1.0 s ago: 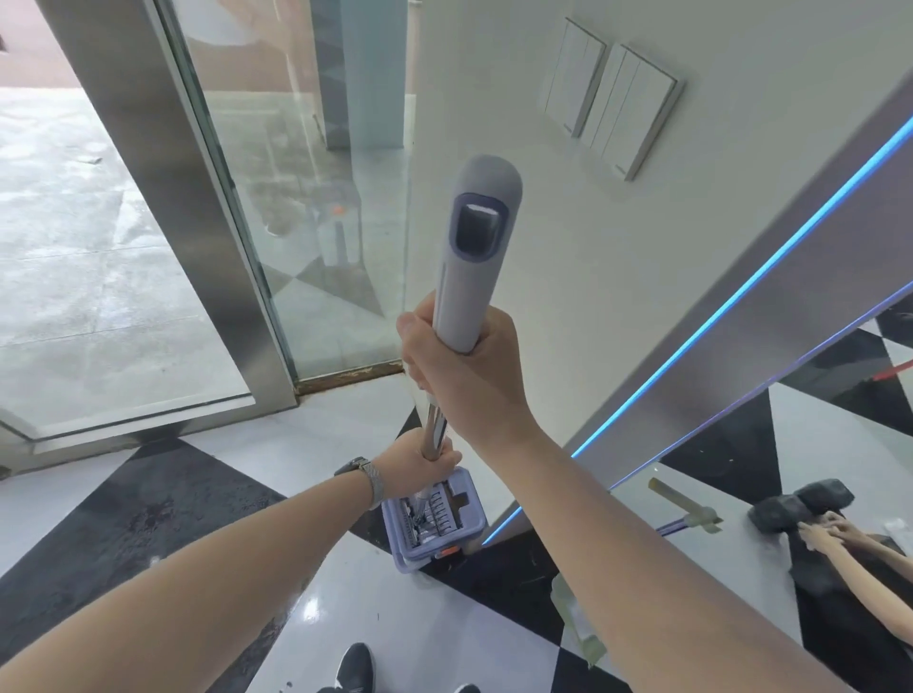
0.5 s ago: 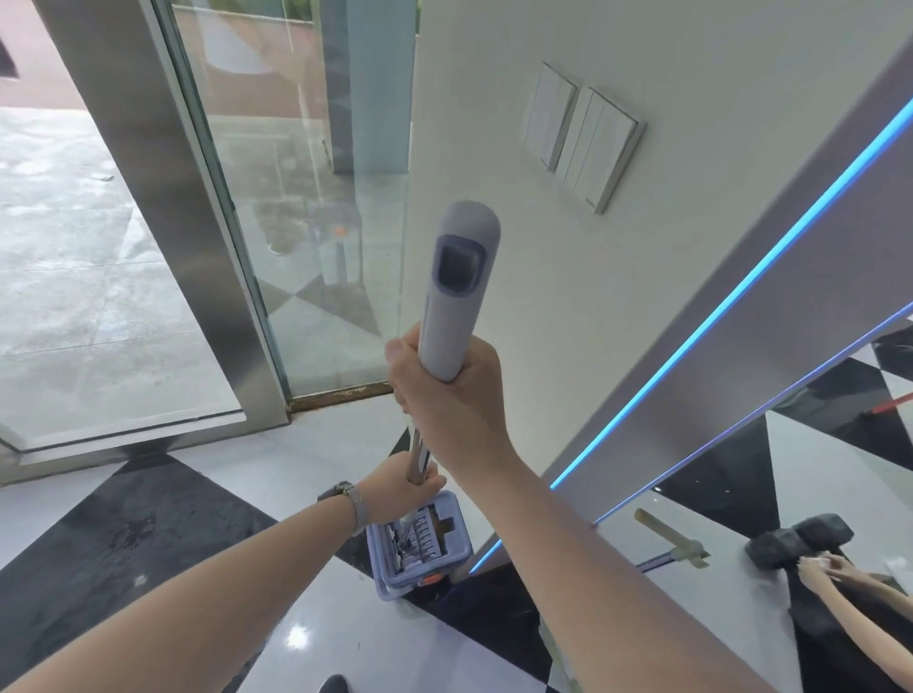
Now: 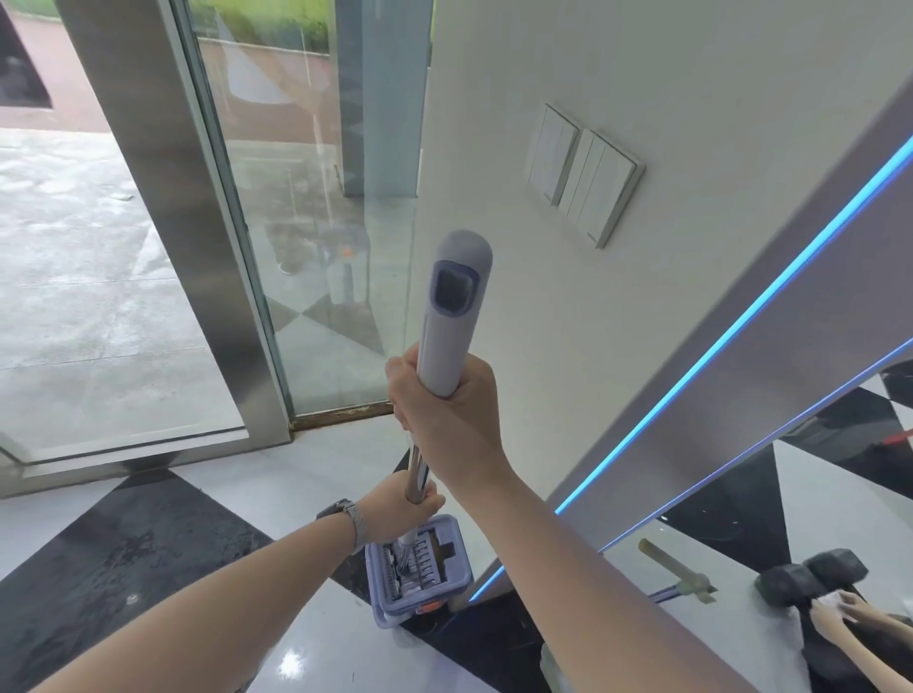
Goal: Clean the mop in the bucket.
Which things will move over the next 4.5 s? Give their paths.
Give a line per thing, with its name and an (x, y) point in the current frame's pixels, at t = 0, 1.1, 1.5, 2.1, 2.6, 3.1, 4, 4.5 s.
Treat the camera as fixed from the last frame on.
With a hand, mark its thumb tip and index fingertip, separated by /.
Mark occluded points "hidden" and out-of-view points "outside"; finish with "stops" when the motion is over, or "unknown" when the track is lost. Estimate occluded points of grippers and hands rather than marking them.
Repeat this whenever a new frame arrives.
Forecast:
mop with lavender grip and steel pole: (417, 474) (459, 319) (466, 287) (476, 281) (466, 338) (410, 439) (405, 456) (401, 505)
left hand: (443, 501)/(427, 514) (483, 392)/(437, 403) (493, 370)/(447, 392) (490, 350)/(455, 364) (478, 387)/(445, 402) (438, 471)/(417, 488) (416, 462)/(409, 445) (386, 467)/(380, 446)
right hand: (394, 368)/(417, 404) outside outside outside outside (381, 299)/(408, 333) (385, 332)/(407, 354) (378, 362)/(407, 349)

